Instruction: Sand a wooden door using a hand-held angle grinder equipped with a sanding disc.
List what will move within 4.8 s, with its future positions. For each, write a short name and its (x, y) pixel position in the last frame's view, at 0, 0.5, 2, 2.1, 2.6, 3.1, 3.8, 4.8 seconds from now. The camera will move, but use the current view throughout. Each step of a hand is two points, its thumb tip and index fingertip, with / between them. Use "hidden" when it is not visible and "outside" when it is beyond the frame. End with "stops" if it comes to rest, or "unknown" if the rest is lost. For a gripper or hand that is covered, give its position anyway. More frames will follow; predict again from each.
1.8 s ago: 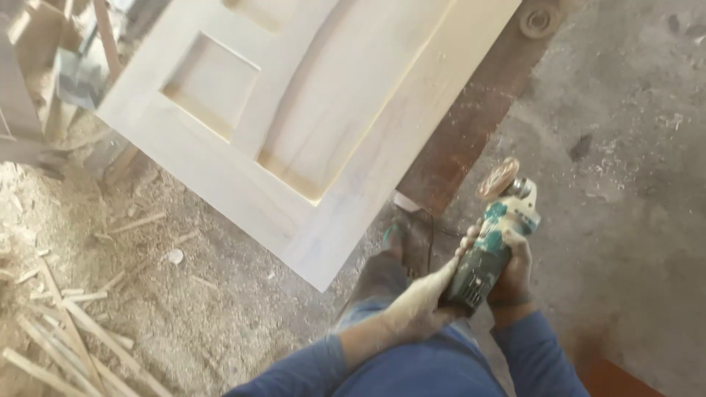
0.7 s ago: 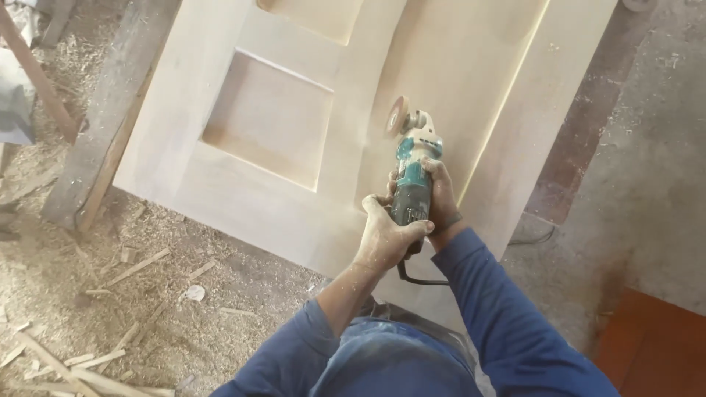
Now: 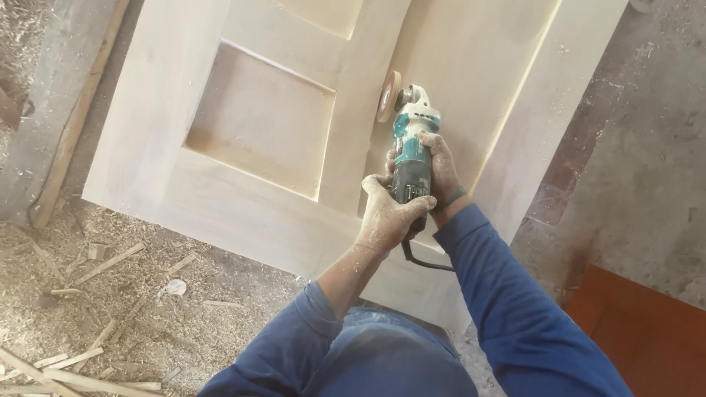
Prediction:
teal angle grinder with sanding disc: (413, 151) (412, 165) (417, 214) (418, 211) (421, 197) (416, 208) (405, 218) (534, 190)
left hand: (432, 198)/(390, 182) (433, 213)/(389, 195) (437, 267)/(395, 245) (437, 264)/(394, 241) (439, 251)/(397, 228) (433, 262)/(393, 238) (422, 274)/(384, 251) (346, 171)/(336, 124)
right hand: (423, 135)/(398, 142) (423, 148)/(399, 156) (428, 198)/(405, 205) (428, 196)/(404, 201) (432, 182)/(407, 186) (427, 192)/(403, 197) (415, 202)/(392, 207) (554, 179)/(516, 167)

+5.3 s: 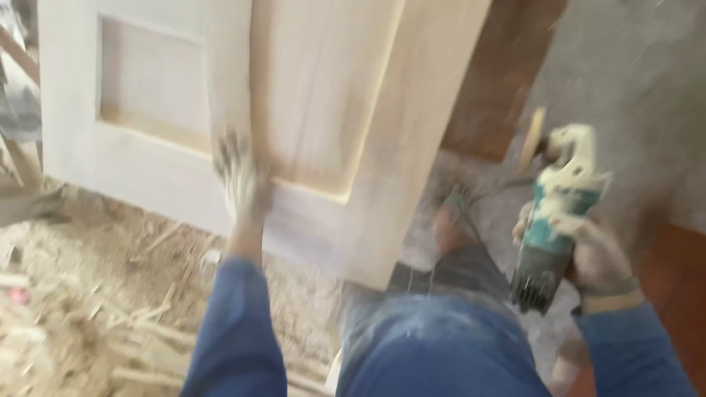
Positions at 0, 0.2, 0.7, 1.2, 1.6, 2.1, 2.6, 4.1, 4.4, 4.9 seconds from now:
teal angle grinder with sanding disc: (554, 221) (550, 193) (432, 189) (441, 79) (425, 102) (409, 154) (386, 228) (428, 112) (407, 198) (401, 234)
left hand: (265, 163)/(242, 131) (299, 208)/(267, 193) (327, 226)/(307, 210) (312, 249)/(293, 230) (298, 250)/(292, 225) (299, 232)/(297, 208) (294, 232)/(294, 205) (292, 243)/(290, 219) (288, 226)/(283, 218) (293, 228)/(287, 205)
right hand: (559, 218)/(540, 186) (543, 180)/(531, 167) (435, 206)/(439, 173) (435, 103)/(440, 68) (414, 120)/(427, 85) (405, 176)/(413, 139) (390, 244)/(390, 212) (421, 132)/(426, 106) (410, 214)/(410, 187) (411, 250)/(403, 219)

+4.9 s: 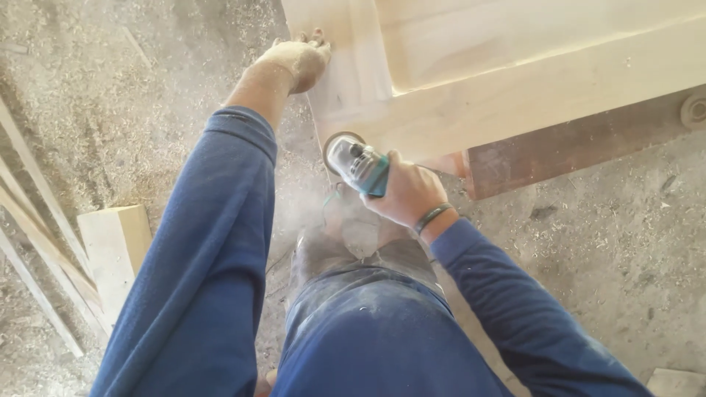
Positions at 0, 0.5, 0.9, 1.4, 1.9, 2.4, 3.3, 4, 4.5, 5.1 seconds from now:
teal angle grinder with sanding disc: (373, 178) (415, 173) (488, 157) (393, 165) (410, 153) (533, 142) (386, 186) (560, 145) (626, 116) (455, 150)
left hand: (309, 55)/(324, 37) (307, 60)/(328, 42) (300, 58)/(326, 42) (318, 46)/(324, 30) (306, 52)/(328, 39) (302, 68)/(315, 51) (317, 60)/(323, 31) (348, 115)/(305, 80) (346, 113)/(305, 76) (337, 117)/(306, 78)
right hand: (365, 196)/(386, 171) (403, 191)/(428, 165) (467, 170)/(494, 150) (382, 175)/(395, 158) (396, 168)/(425, 143) (506, 143)/(538, 138) (380, 204)/(403, 182) (539, 154)/(568, 142) (607, 118)/(627, 113) (453, 163)/(472, 146)

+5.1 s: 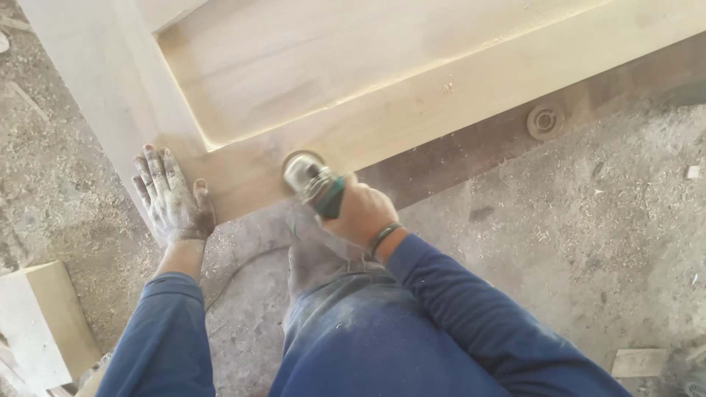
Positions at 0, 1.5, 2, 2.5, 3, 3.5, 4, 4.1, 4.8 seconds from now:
teal angle grinder with sanding disc: (327, 196) (511, 93) (383, 130) (400, 129) (553, 107) (647, 75) (660, 62) (622, 76) (489, 126)
left hand: (201, 180)/(158, 147) (202, 180)/(158, 146) (200, 181)/(159, 146) (205, 176)/(160, 145) (316, 143)/(273, 116) (303, 144)/(258, 134) (319, 127)/(274, 117) (324, 124)/(279, 113) (322, 126)/(283, 112)
right hand: (325, 212)/(346, 189) (489, 101)/(508, 98) (371, 148)/(396, 128) (392, 149)/(416, 126) (537, 123)/(560, 102) (621, 90)/(631, 82) (635, 71)/(646, 64) (600, 85)/(610, 75) (488, 146)/(499, 123)

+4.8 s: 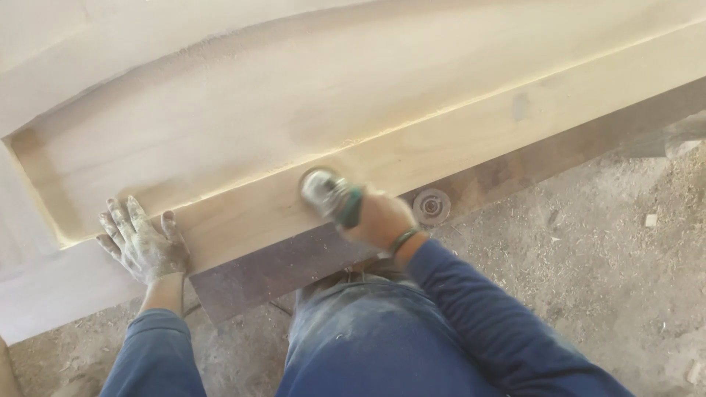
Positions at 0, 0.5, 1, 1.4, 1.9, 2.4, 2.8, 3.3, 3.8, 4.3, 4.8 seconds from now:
teal angle grinder with sanding disc: (345, 205) (464, 172) (547, 143) (460, 171) (357, 190) (456, 171) (492, 154) (591, 122) (545, 130) (425, 162) (531, 130)
left hand: (168, 210)/(127, 197) (162, 209)/(120, 201) (164, 206)/(122, 198) (165, 200)/(123, 191) (175, 192)/(137, 179) (185, 188)/(132, 182) (267, 164)/(216, 151) (272, 160)/(228, 152) (271, 160)/(229, 150) (273, 161)/(234, 150) (270, 156)/(231, 146)
right hand: (342, 226)/(358, 200) (450, 188)/(470, 169) (523, 148)/(545, 146) (444, 178)/(469, 168) (357, 208)/(378, 188) (446, 188)/(470, 170) (479, 170)/(503, 153) (569, 130)/(588, 121) (528, 139)/(542, 128) (426, 181)/(437, 157) (517, 145)/(540, 130)

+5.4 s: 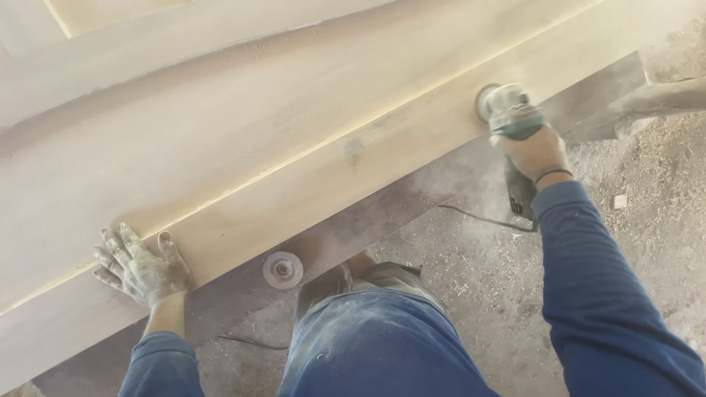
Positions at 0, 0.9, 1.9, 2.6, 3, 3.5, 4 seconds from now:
teal angle grinder with sanding disc: (517, 132) (330, 211) (503, 141) (358, 193) (433, 161) (499, 127) (452, 128)
right hand: (499, 141)/(521, 131) (328, 232)/(349, 206) (484, 149)/(505, 147) (354, 213)/(373, 188) (422, 179)/(442, 160) (478, 140)/(500, 130) (438, 140)/(452, 132)

